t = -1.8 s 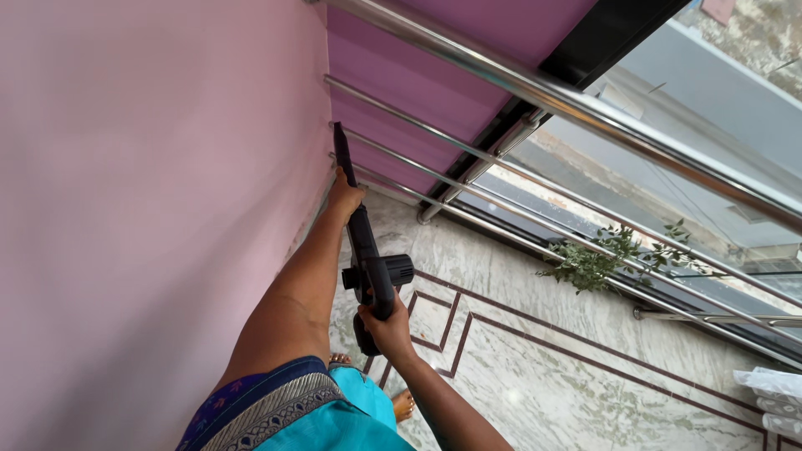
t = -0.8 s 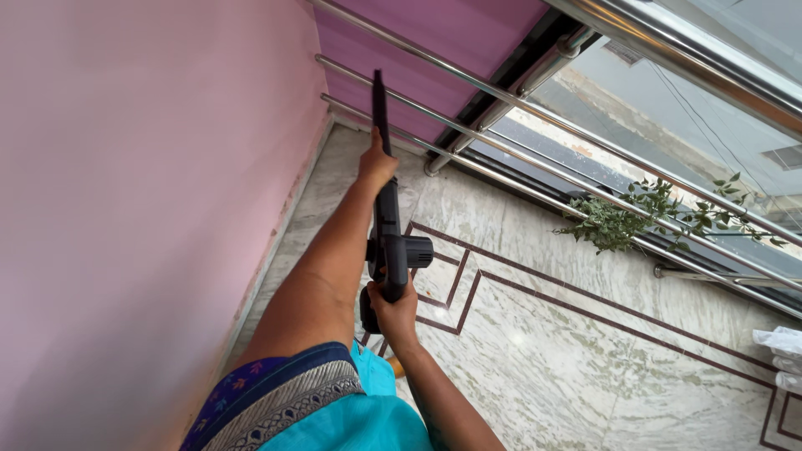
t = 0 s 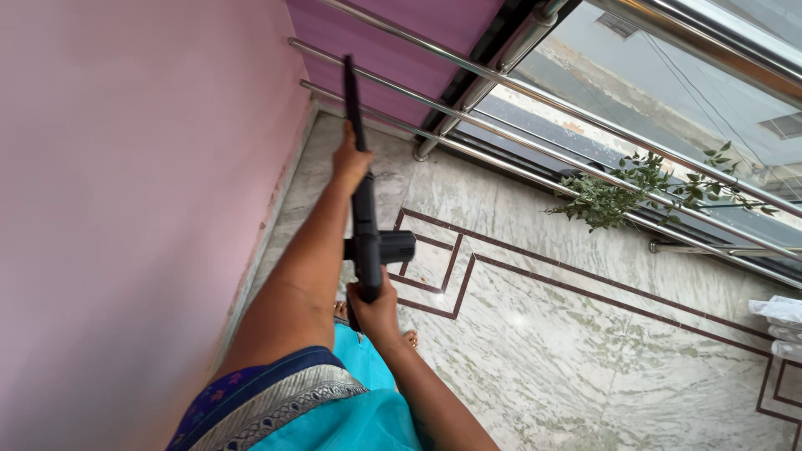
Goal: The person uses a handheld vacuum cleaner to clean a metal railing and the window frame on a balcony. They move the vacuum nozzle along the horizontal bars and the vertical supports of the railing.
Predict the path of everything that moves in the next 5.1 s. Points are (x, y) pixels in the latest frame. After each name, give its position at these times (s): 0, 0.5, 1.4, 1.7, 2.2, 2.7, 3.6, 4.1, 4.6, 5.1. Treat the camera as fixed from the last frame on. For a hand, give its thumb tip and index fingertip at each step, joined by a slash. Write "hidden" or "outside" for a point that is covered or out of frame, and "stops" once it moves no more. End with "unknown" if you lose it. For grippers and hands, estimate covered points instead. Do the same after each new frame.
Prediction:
black handheld vacuum cleaner: (365, 215) (389, 225) (396, 248) (423, 251) (438, 257) (456, 257) (459, 248) (469, 252) (455, 249) (459, 256)
left hand: (372, 152)/(344, 117) (399, 165)/(374, 129) (397, 190)/(371, 159) (426, 185)/(398, 150) (445, 199)/(423, 163) (459, 174)/(450, 178) (467, 163)/(461, 166) (472, 168)/(459, 165) (466, 190)/(455, 183) (476, 205)/(451, 183)
right hand: (349, 286)/(362, 272) (369, 293)/(383, 278) (390, 319)/(405, 296) (417, 330)/(427, 319) (424, 331)/(437, 318) (447, 340)/(459, 325) (446, 336)/(458, 325) (464, 332)/(477, 317) (448, 331)/(459, 317) (447, 321)/(460, 310)

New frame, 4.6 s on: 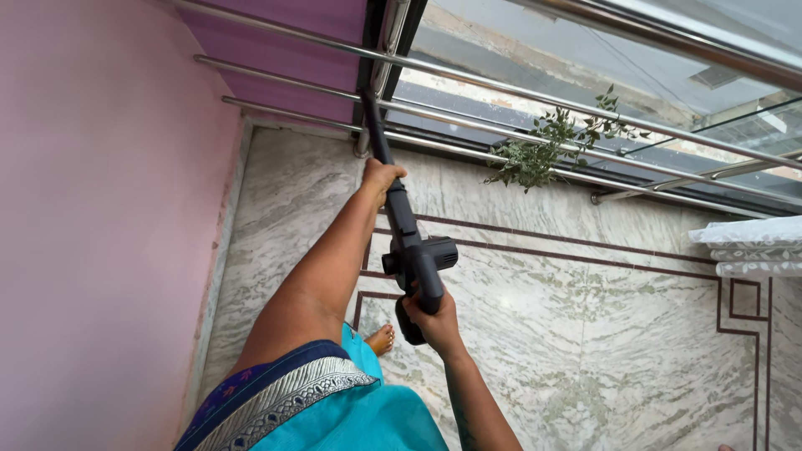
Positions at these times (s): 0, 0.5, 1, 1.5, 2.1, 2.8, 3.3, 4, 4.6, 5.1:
black handheld vacuum cleaner: (403, 225) (408, 231) (409, 227) (417, 228) (437, 231) (454, 229) (479, 232) (463, 231) (466, 233) (480, 238)
left hand: (407, 169)/(397, 165) (419, 181)/(393, 165) (414, 187)/(381, 158) (423, 189)/(394, 156) (442, 189)/(417, 155) (461, 196)/(437, 162) (484, 197)/(461, 164) (470, 193)/(446, 162) (472, 197)/(448, 166) (483, 201)/(458, 169)
right hand: (406, 302)/(414, 287) (402, 292)/(413, 280) (399, 285)/(411, 274) (407, 286)/(419, 275) (425, 287)/(437, 276) (441, 285)/(455, 273) (473, 293)/(487, 278) (460, 284)/(474, 274) (461, 287)/(473, 281) (475, 291)/(489, 282)

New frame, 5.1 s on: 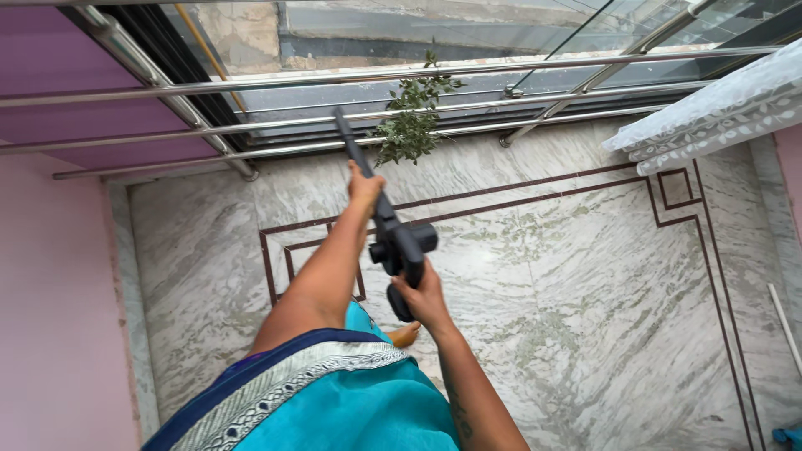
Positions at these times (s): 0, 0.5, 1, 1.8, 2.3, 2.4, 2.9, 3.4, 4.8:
black handheld vacuum cleaner: (387, 220) (407, 217) (419, 222) (400, 222) (424, 222) (418, 223) (434, 219) (442, 217) (464, 219)
left hand: (382, 180)/(348, 159) (407, 178)/(376, 155) (418, 182)/(390, 157) (394, 182)/(361, 161) (418, 184)/(388, 161) (415, 186)/(382, 164) (428, 183)/(396, 161) (434, 180)/(403, 156) (456, 183)/(425, 159)
right hand: (392, 277)/(403, 262) (410, 274)/(421, 261) (416, 277)/(429, 265) (409, 279)/(420, 270) (430, 280)/(440, 272) (430, 282)/(439, 272) (445, 277)/(455, 268) (451, 274)/(460, 266) (473, 270)/(484, 264)

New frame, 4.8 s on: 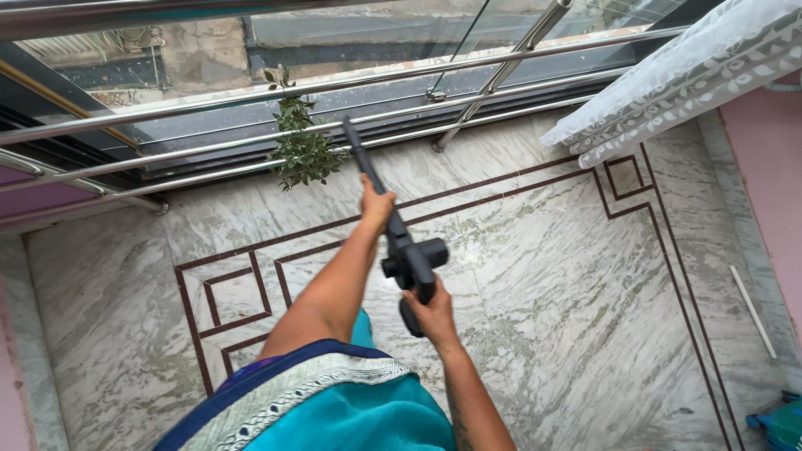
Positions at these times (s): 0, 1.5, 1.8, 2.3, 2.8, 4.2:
black handheld vacuum cleaner: (399, 234) (405, 229) (422, 227) (398, 230) (403, 228) (422, 225)
left hand: (393, 195)/(361, 172) (401, 192)/(371, 166) (414, 188)/(384, 163) (386, 186)/(352, 165) (394, 188)/(360, 166) (411, 185)/(378, 164)
right hand: (403, 291)/(415, 283) (406, 286)/(418, 281) (429, 282)/(440, 270) (412, 282)/(421, 275) (415, 284)/(425, 275) (439, 276)/(448, 267)

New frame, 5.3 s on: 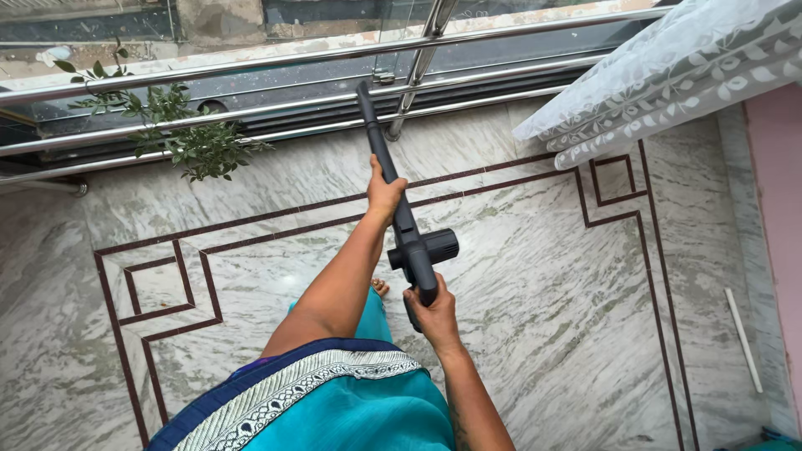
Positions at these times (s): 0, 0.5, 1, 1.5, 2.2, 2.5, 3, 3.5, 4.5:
black handheld vacuum cleaner: (406, 228) (420, 230) (454, 231) (479, 236) (477, 215) (452, 210) (448, 211) (465, 205) (485, 210)
left hand: (405, 183)/(373, 155) (418, 183)/(386, 156) (449, 188)/(414, 161) (472, 194)/(437, 169) (476, 174)/(442, 143) (449, 166)/(413, 140) (453, 168)/(411, 144) (463, 164)/(427, 136) (481, 169)/(445, 140)
right hand: (405, 292)/(417, 283) (422, 292)/(433, 285) (460, 294)/(472, 289) (490, 298)/(500, 286) (483, 275)/(494, 262) (459, 269)/(470, 255) (456, 268)/(466, 255) (468, 263)/(481, 256) (490, 267)/(502, 261)

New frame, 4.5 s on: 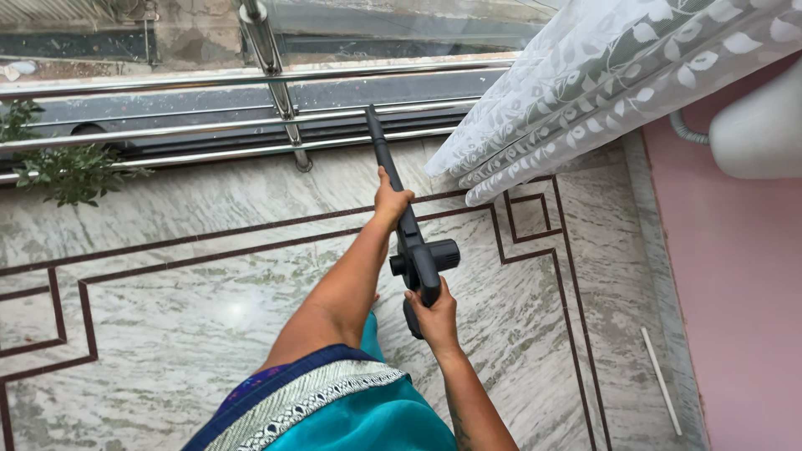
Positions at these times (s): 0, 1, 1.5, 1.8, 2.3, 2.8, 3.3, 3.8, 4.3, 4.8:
black handheld vacuum cleaner: (410, 234) (383, 232) (401, 230) (422, 239) (409, 230) (401, 233) (466, 232) (478, 233) (456, 236) (432, 232)
left hand: (411, 194)/(377, 165) (384, 192)/(350, 166) (404, 190)/(375, 163) (426, 198)/(393, 170) (409, 191)/(376, 162) (402, 194)/(370, 169) (472, 199)/(447, 167) (479, 203)/(450, 171) (454, 196)/(422, 168) (426, 196)/(393, 171)
right hand: (406, 291)/(419, 286) (385, 292)/(398, 279) (398, 290)/(414, 274) (421, 293)/(435, 284) (410, 287)/(423, 275) (404, 294)/(416, 277) (460, 288)/(471, 286) (471, 292)/(483, 293) (460, 289)/(470, 283) (438, 285)/(450, 280)

